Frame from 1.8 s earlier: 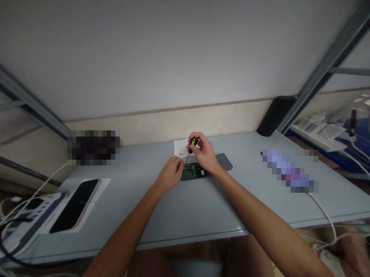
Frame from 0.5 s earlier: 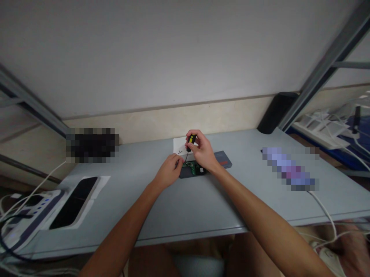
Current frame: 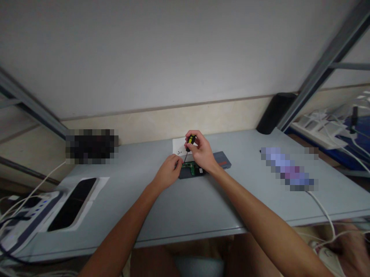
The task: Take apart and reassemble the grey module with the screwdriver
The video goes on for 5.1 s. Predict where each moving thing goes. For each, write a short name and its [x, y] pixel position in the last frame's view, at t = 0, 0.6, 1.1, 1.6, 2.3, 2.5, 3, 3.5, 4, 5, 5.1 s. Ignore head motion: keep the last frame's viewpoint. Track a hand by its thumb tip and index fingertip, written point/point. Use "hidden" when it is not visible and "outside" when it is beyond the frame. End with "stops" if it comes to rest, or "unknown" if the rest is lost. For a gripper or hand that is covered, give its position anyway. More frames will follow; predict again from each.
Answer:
black and yellow screwdriver: [190, 143] [190, 144] [190, 143] [190, 143] [196, 138] [205, 132] [216, 128] [218, 126] [222, 126] [223, 131] [218, 141]
green circuit board: [194, 168] [194, 168] [194, 168] [194, 168] [194, 168] [194, 168] [194, 168] [197, 168] [198, 162] [203, 183] [203, 183]
grey module base plate: [191, 171] [191, 171] [191, 171] [191, 171] [191, 171] [191, 171] [191, 171] [194, 170] [197, 164] [188, 168] [187, 167]
left hand: [181, 160]/[184, 165] [181, 160]/[183, 166] [181, 160]/[183, 165] [181, 160]/[183, 165] [182, 163]/[183, 164] [182, 156]/[183, 158] [192, 149]/[193, 151] [204, 178]/[206, 160] [207, 171]/[207, 155] [184, 163]/[188, 165] [181, 163]/[186, 166]
right hand: [187, 145]/[187, 138] [187, 146]/[186, 137] [187, 146]/[186, 138] [187, 145]/[186, 137] [192, 138]/[196, 130] [201, 131]/[204, 124] [212, 128]/[212, 119] [215, 127]/[215, 118] [219, 124]/[222, 117] [218, 138]/[214, 132] [215, 147]/[211, 141]

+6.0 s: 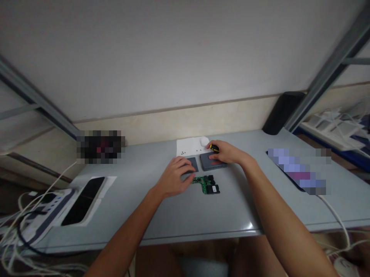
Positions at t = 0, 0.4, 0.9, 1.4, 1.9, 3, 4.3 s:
black and yellow screwdriver: [214, 148] [214, 148] [215, 148] [216, 148] [215, 148] [216, 148] [215, 188]
left hand: [194, 173]/[195, 172] [200, 179]/[201, 177] [180, 158]/[182, 161] [177, 160]/[180, 160] [178, 157]/[180, 157] [176, 160]/[179, 159] [175, 159]/[175, 165]
right hand: [211, 157]/[207, 150] [211, 157]/[207, 149] [212, 157]/[207, 150] [213, 157]/[209, 150] [213, 157]/[209, 150] [214, 157]/[210, 150] [210, 200]/[204, 187]

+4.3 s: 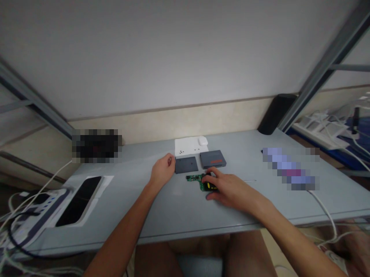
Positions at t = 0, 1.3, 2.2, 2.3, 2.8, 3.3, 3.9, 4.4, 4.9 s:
black and yellow screwdriver: [213, 185] [201, 164] [203, 160] [209, 150] [226, 139] [216, 142] [218, 141] [218, 141] [223, 140]
green circuit board: [202, 182] [190, 163] [192, 164] [192, 165] [193, 166] [193, 169] stops
left hand: [173, 158]/[174, 164] [175, 162]/[177, 161] [189, 170]/[189, 160] [190, 171]/[189, 158] [199, 174]/[199, 160] [197, 178]/[197, 162] [199, 178]/[198, 162] [200, 176]/[198, 162] [200, 174]/[197, 161]
right hand: [208, 197]/[203, 185] [195, 173]/[192, 164] [198, 165]/[193, 157] [202, 151]/[197, 148] [235, 125]/[224, 135] [221, 131]/[215, 143] [219, 131]/[217, 143] [221, 130]/[217, 141] [228, 126]/[221, 138]

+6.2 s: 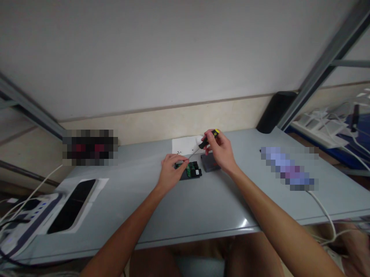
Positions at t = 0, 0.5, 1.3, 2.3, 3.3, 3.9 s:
black and yellow screwdriver: [206, 141] [203, 147] stops
left hand: [187, 161]/[188, 161] [194, 176]/[194, 161] [195, 177]/[194, 166] [195, 177]/[193, 171] [195, 177]/[190, 171] [195, 177]/[194, 171]
right hand: [207, 132]/[205, 136] [198, 140]/[199, 145] [195, 144]/[195, 147] [204, 137]/[203, 142] [205, 137]/[207, 144] [208, 133]/[205, 141]

